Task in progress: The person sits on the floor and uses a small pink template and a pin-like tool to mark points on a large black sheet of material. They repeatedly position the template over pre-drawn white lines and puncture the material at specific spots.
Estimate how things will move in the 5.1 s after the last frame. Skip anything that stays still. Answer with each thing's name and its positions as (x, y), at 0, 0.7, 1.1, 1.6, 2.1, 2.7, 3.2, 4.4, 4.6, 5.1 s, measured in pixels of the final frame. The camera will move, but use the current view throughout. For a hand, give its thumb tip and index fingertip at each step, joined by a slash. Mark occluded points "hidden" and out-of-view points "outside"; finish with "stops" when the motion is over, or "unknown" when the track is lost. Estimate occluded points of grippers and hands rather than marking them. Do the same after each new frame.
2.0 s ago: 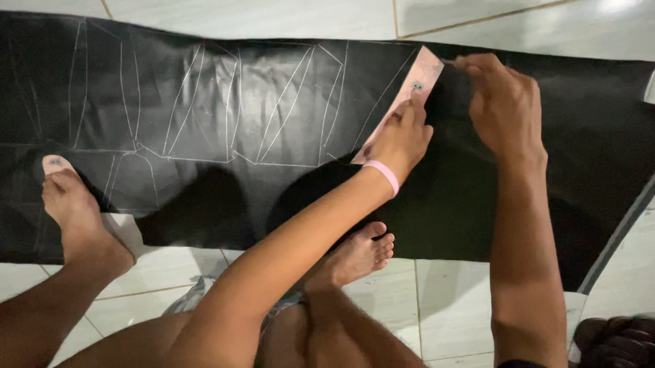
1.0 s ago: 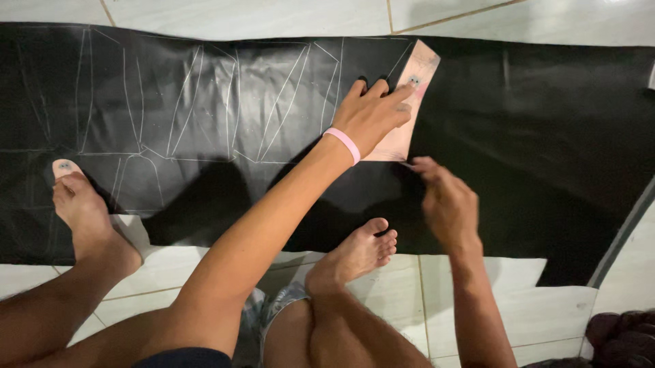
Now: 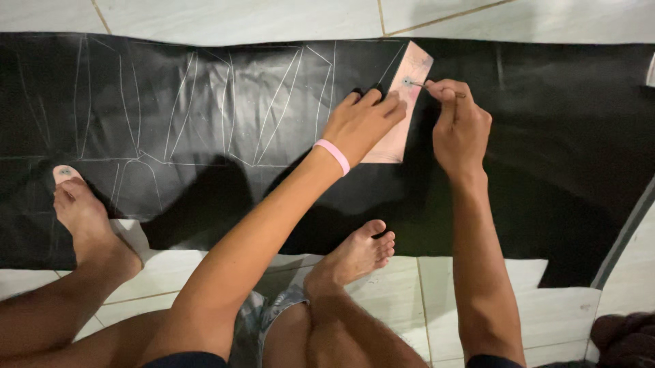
tapered pink template: (401, 102) (450, 80) (457, 94) (456, 93) (458, 91) (457, 86) (459, 82) (462, 88) stops
thin metal marking tool: (422, 85) hidden hidden hidden hidden hidden hidden (427, 165) (434, 159) (451, 135)
left hand: (379, 122)/(400, 106) (453, 98)/(434, 60) (417, 145)/(430, 95) (420, 142)/(437, 95) (420, 140)/(439, 94) (430, 132)/(458, 105) (423, 138)/(449, 117) (424, 123)/(465, 76) stops
right hand: (449, 86)/(439, 85) (496, 146)/(507, 139) (433, 155)/(473, 111) (431, 151)/(471, 107) (430, 149)/(472, 105) (499, 111)/(492, 96) (458, 115)/(452, 106) (452, 183)/(442, 177) (457, 183)/(443, 165) (475, 142)/(463, 137)

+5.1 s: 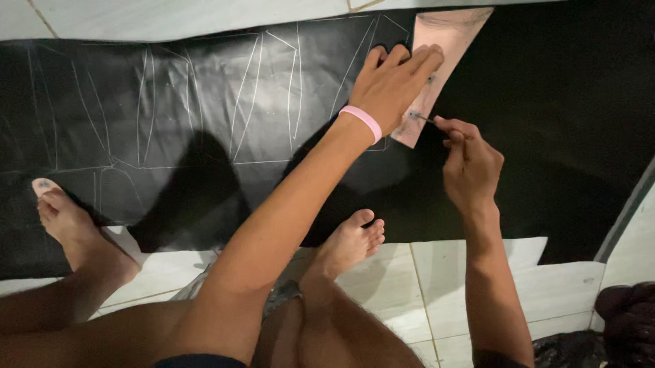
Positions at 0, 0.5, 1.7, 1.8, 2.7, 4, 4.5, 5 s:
tapered pink template: (438, 65) (437, 67) (484, 91) (482, 89) (483, 88) (481, 85) (483, 80) (484, 73)
thin metal marking tool: (428, 120) (442, 82) hidden hidden hidden hidden hidden hidden
left hand: (398, 102)/(436, 50) (394, 111)/(437, 52) (433, 130)/(466, 74) (436, 132)/(470, 75) (435, 132)/(470, 79) (461, 137)/(487, 97) (433, 131)/(485, 101) (483, 114)/(490, 87)
right hand: (453, 125)/(441, 121) (475, 80)/(457, 81) (455, 146)/(501, 106) (452, 145)/(498, 106) (451, 146)/(495, 106) (452, 146)/(440, 135) (498, 103)/(488, 97) (587, 35)/(566, 32)

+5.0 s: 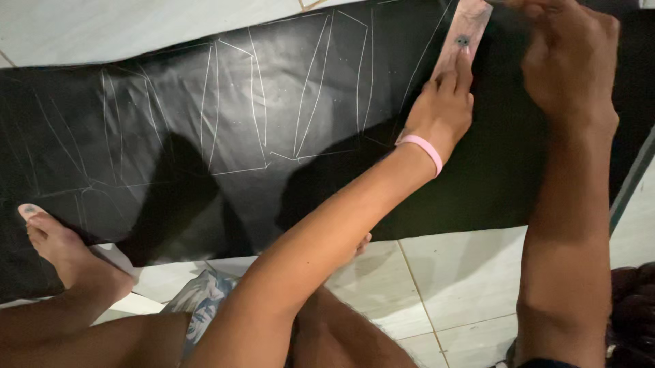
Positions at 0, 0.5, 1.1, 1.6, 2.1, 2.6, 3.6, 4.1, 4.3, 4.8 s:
tapered pink template: (453, 61) (452, 74) (451, 76) (450, 74) (449, 73) (448, 68) (539, 67) stops
thin metal marking tool: hidden (468, 111) (468, 141) (466, 90) (479, 47) (479, 47) hidden hidden hidden hidden
left hand: (457, 104)/(461, 75) (436, 103)/(445, 94) (428, 103)/(436, 102) (412, 118)/(432, 110) (423, 115)/(440, 108) (429, 112)/(444, 103) (472, 147)/(477, 103) (408, 241)/(411, 224) (463, 311)/(463, 293) (451, 272)/(473, 250)
right hand: (547, 15)/(524, 14) (486, 139)/(475, 121) (493, 149)/(481, 142) (498, 95)/(483, 93) (522, 46)/(503, 48) (527, 43)/(504, 45) (468, 262)/(475, 258) (491, 271)/(498, 269) (510, 267)/(515, 265) (506, 141)/(576, 95)

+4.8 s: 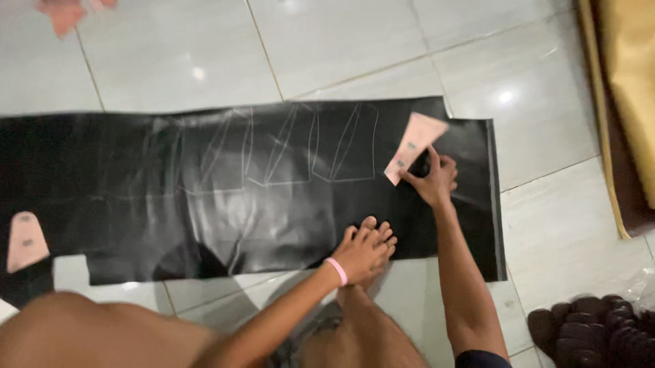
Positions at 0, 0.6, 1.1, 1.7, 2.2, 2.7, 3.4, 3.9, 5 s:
tapered pink template: (414, 141) (395, 131) (394, 129) (394, 129) (396, 127) (396, 138) (397, 128) stops
left hand: (378, 273)/(391, 248) (377, 146)/(375, 132) (380, 151)/(382, 122) (382, 151)/(384, 123) (394, 145)/(396, 123) (391, 175)/(405, 158) (381, 156)/(401, 139) (384, 139)/(394, 119) (381, 157)/(394, 102)
right hand: (401, 175)/(431, 149) (394, 162)/(409, 130) (391, 159)/(408, 128) (392, 160)/(408, 130) (430, 116)/(431, 109) (393, 152)/(385, 145) (431, 83)/(419, 79) (411, 157)/(400, 146) (412, 138)/(406, 140)

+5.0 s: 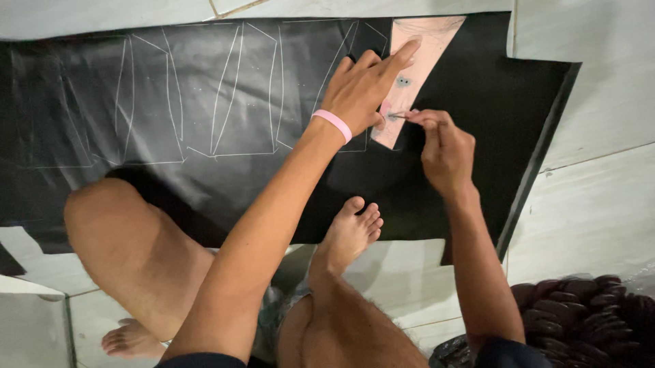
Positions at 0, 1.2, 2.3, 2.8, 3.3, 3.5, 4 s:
tapered pink template: (412, 72) (389, 83) (454, 92) (455, 91) (454, 86) stops
thin metal marking tool: (403, 117) hidden hidden hidden hidden (407, 145) (493, 12)
left hand: (377, 126)/(413, 40) (396, 92)/(381, 79) (410, 129)/(447, 77) (410, 136)/(448, 77) (422, 137)/(450, 111) (426, 147)/(450, 120) (419, 125)/(463, 97)
right hand: (429, 117)/(419, 117) (504, 169)/(495, 165) (436, 149)/(469, 107) (436, 150)/(468, 109) (459, 123)/(454, 108) (427, 152)/(416, 140) (532, 17)/(513, 19)

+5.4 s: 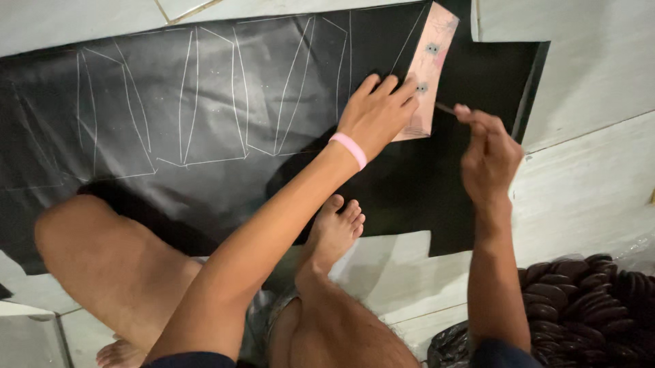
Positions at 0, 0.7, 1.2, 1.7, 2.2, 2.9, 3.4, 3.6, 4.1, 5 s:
tapered pink template: (424, 82) (420, 80) (421, 80) (285, 110) (169, 191) (2, 265) (19, 261) (10, 260) (8, 257) (8, 255)
thin metal marking tool: (447, 109) (441, 77) (444, 52) hidden hidden hidden hidden hidden hidden hidden
large black sheet with white outlines: (57, 168) (57, 168) (57, 168) outside (49, 201) outside (32, 227) stops
left hand: (397, 109)/(406, 99) (389, 116)/(403, 104) (397, 113)/(412, 100) (316, 159)/(307, 107) (181, 216)/(154, 202) outside (30, 291)/(15, 277) (35, 285)/(24, 272) (36, 283)/(26, 271) (39, 280)/(31, 270)
right hand: (479, 113)/(467, 111) (473, 74)/(458, 74) (476, 48)/(464, 52) (395, 185)/(421, 153) (397, 82)/(421, 54) (86, 275)/(69, 251) (69, 278)/(68, 250) (75, 273)/(73, 244) (69, 272)/(64, 243) (69, 272)/(63, 242)

